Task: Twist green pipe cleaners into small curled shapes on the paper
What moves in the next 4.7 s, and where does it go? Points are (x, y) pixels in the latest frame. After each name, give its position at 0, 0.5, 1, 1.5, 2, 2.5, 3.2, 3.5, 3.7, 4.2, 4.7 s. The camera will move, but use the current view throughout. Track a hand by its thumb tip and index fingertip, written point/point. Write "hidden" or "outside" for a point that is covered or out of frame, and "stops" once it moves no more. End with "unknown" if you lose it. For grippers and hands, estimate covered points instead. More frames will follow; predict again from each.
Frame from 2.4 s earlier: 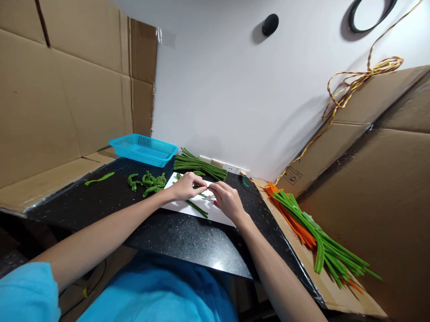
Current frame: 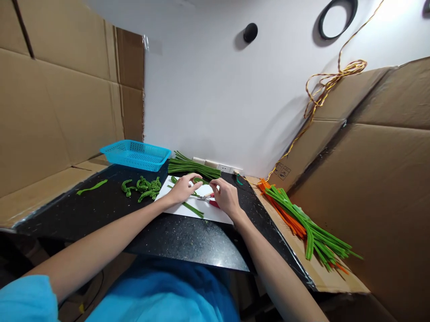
left hand: (202, 183)/(202, 181) (206, 180)/(202, 184) (209, 182)/(206, 191) (209, 186)/(202, 197) (208, 186)/(202, 197) (208, 187)/(203, 197) (204, 181)/(206, 188) (211, 190)/(207, 192) (211, 188)/(206, 190) (211, 189)/(206, 189) (210, 187)/(202, 187)

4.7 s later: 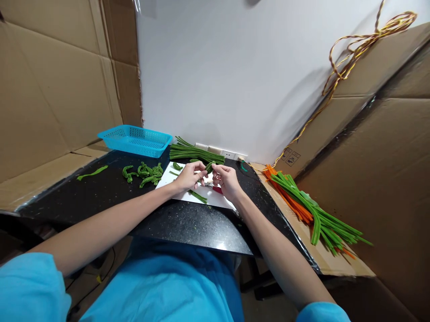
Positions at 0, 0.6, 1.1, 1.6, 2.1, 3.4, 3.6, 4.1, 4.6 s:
short green pipe cleaner: (209, 166) (208, 167) (210, 167) (203, 166) (206, 168) (212, 175) (212, 177) stops
left hand: (214, 172)/(206, 173) (212, 173)/(206, 176) (212, 173)/(207, 172) (207, 171)/(203, 168) (206, 166)/(207, 163) (199, 180)/(205, 179) (200, 181)/(205, 181) (200, 181)/(206, 180) (201, 179)/(206, 176)
right hand: (212, 165)/(217, 175) (208, 168)/(211, 175) (212, 166)/(212, 174) (211, 173)/(202, 168) (211, 173)/(205, 167) (216, 175)/(212, 174) (214, 177)/(211, 181) (210, 177)/(206, 181) (211, 175)/(205, 173)

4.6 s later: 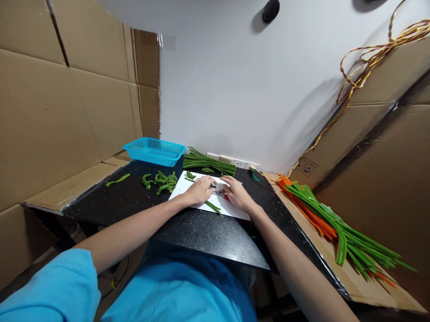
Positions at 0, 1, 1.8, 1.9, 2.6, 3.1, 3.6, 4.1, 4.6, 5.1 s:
left hand: (212, 188)/(217, 185) (226, 184)/(223, 187) (224, 182)/(219, 186) (223, 180)/(219, 186) (228, 189)/(226, 190) (229, 186)/(223, 192) (230, 188)/(224, 193) (226, 181)/(220, 188) (223, 180)/(219, 186) (222, 187)/(221, 177)
right hand: (223, 184)/(217, 182) (228, 180)/(222, 180) (224, 180)/(221, 184) (225, 180)/(221, 184) (229, 179)/(223, 178) (228, 179)/(224, 180) (229, 180)/(225, 179) (226, 178)/(222, 179) (222, 179)/(219, 184) (224, 185)/(225, 188)

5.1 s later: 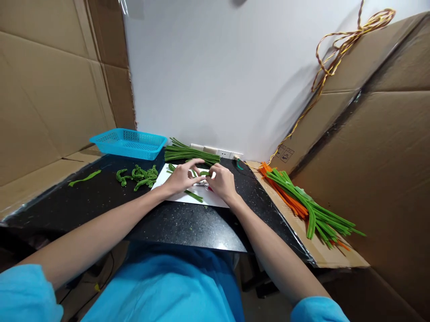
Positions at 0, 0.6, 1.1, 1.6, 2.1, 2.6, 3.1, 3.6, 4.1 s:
left hand: (204, 178)/(204, 168) (196, 170)/(189, 178) (201, 177)/(199, 171) (201, 173)/(200, 173) (200, 166)/(197, 169) (201, 167)/(199, 167) (200, 169)/(197, 171) (197, 167)/(194, 170) (193, 164)/(194, 171)
right hand: (208, 176)/(208, 179) (204, 171)/(200, 168) (209, 168)/(203, 168) (210, 170)/(202, 169) (207, 175)/(201, 172) (205, 170)/(204, 174) (206, 170)/(206, 173) (200, 176)/(199, 175) (207, 172)/(205, 173)

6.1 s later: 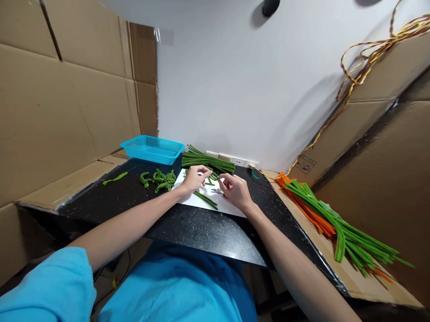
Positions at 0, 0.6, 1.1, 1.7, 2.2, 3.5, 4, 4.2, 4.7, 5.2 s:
short green pipe cleaner: (214, 176) (194, 164) (165, 166) (160, 168) stops
short green pipe cleaner: (201, 182) (201, 182) (201, 182) (201, 182) (203, 187) (209, 183) (213, 178) (210, 177) stops
left hand: (213, 171)/(210, 175) (193, 159)/(189, 161) (168, 158)/(168, 160) (202, 179)/(206, 175) (203, 189)/(203, 190) (210, 182)/(211, 179) (210, 186)/(213, 170) (213, 188)/(217, 171) (213, 185)/(214, 167) (211, 179)/(212, 168)
right hand: (220, 181)/(217, 181) (207, 188)/(206, 184) (205, 190)/(208, 188) (206, 192)/(199, 180) (208, 193)/(205, 193) (208, 190)/(203, 187) (215, 181)/(207, 177) (213, 181)/(206, 177) (210, 183)/(203, 179) (213, 184)/(208, 167)

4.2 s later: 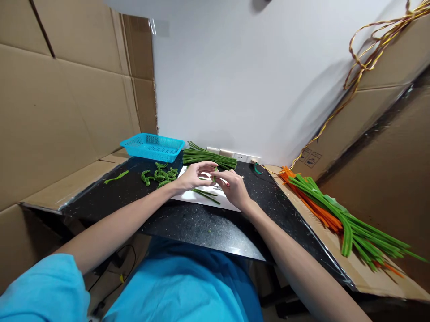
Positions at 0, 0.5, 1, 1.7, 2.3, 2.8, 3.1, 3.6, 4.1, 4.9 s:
left hand: (215, 185)/(218, 167) (215, 181)/(215, 163) (213, 175)/(213, 165) (214, 174)/(212, 174) (214, 174)/(211, 176) (213, 173)/(211, 174) (214, 176)/(211, 178) (214, 176)/(211, 178) (214, 174)/(209, 172) (209, 176)/(210, 178)
right hand: (215, 178)/(207, 173) (212, 179)/(205, 176) (215, 181)/(209, 163) (216, 179)/(213, 180) (215, 178)/(212, 182) (214, 182)/(212, 162) (212, 180)/(210, 171) (216, 181)/(208, 173) stops

